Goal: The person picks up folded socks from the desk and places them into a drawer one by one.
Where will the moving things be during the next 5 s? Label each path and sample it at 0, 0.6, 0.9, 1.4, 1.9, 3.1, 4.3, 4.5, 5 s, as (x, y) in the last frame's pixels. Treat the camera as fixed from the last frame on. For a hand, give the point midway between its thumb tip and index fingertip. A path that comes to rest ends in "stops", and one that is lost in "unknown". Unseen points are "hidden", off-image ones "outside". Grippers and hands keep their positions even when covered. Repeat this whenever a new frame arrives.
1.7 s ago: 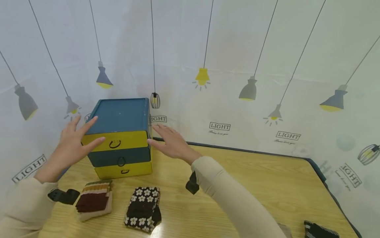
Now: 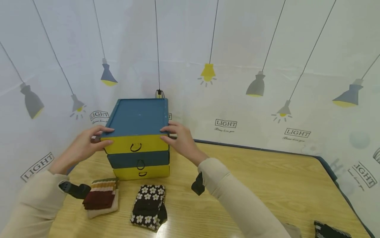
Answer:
blue and yellow drawer unit: (138, 126) (164, 129) (182, 131) (209, 132) (222, 133) (223, 130) stops
yellow drawer with loop handle: (136, 144) (162, 148) (181, 150) (208, 153) (222, 153) (223, 149) stops
left hand: (119, 135) (144, 138) (161, 139) (187, 140) (200, 140) (203, 136) (220, 154) (221, 152) (226, 156)
right hand: (162, 134) (189, 140) (208, 143) (235, 147) (249, 147) (244, 140) stops

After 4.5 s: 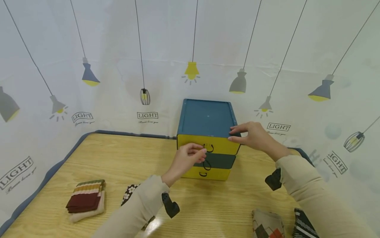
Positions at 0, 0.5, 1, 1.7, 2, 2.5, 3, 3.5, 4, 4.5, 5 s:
yellow drawer with loop handle: (209, 145) (209, 144) (208, 145) (209, 154) (209, 160) (210, 169) stops
left hand: (205, 148) (210, 152) (209, 154) (209, 172) (209, 185) (213, 205) (210, 209) (179, 209) (132, 171) (100, 167) (95, 180)

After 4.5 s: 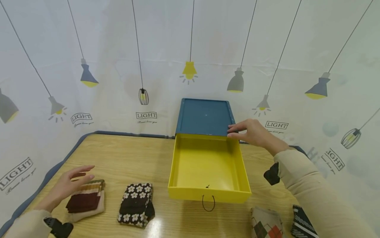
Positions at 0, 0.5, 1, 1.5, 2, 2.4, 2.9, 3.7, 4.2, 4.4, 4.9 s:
maroon striped folded socks: (86, 200) (86, 200) (86, 199) (87, 199) (88, 197) (94, 188) (111, 166) (182, 142) (210, 159) (216, 162) (225, 167)
left hand: (100, 168) (94, 180) (94, 181) (95, 183) (96, 179) (102, 170) (116, 150) (186, 127) (213, 144) (218, 147) (225, 151)

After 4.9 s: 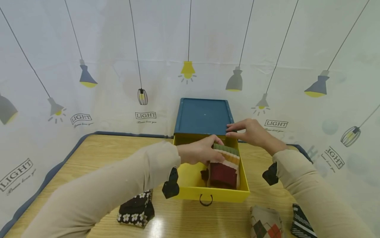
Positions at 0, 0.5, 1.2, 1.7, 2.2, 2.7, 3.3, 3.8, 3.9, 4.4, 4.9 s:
dark floral folded socks: (136, 208) (136, 208) (136, 208) (136, 208) (136, 208) (136, 208) (136, 208) (134, 204) (134, 205) (135, 205) (139, 197)
left hand: (223, 151) (225, 152) (220, 138) (185, 120) (147, 147) (137, 170) (139, 185) (139, 190) (139, 191) (140, 188) (138, 180)

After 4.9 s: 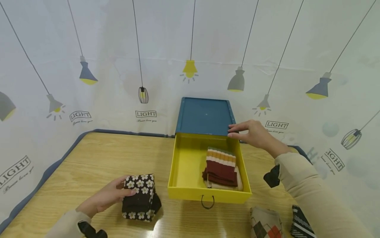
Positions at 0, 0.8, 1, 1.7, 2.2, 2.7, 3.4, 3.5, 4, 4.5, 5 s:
dark floral folded socks: (140, 197) (134, 157) (148, 151) (197, 151) (193, 157) (191, 165) (192, 165) (192, 165) (192, 166) (192, 163) (192, 163)
left hand: (138, 179) (132, 140) (143, 132) (195, 134) (192, 141) (194, 149) (200, 149) (200, 148) (199, 145) (200, 144) (198, 190)

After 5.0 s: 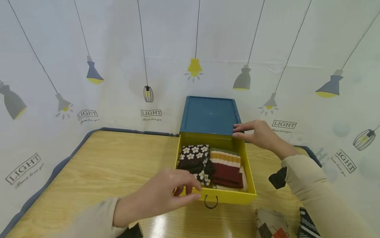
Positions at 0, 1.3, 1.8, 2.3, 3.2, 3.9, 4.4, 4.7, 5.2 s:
yellow drawer with loop handle: (213, 169) (213, 169) (212, 168) (213, 163) (211, 145) stops
left hand: (201, 191) (210, 202) (209, 199) (210, 185) (210, 148) (206, 144) (197, 127) (194, 129) (193, 129)
right hand: (232, 133) (231, 133) (231, 133) (231, 133) (231, 133) (232, 133) (232, 133) (232, 133) (227, 144)

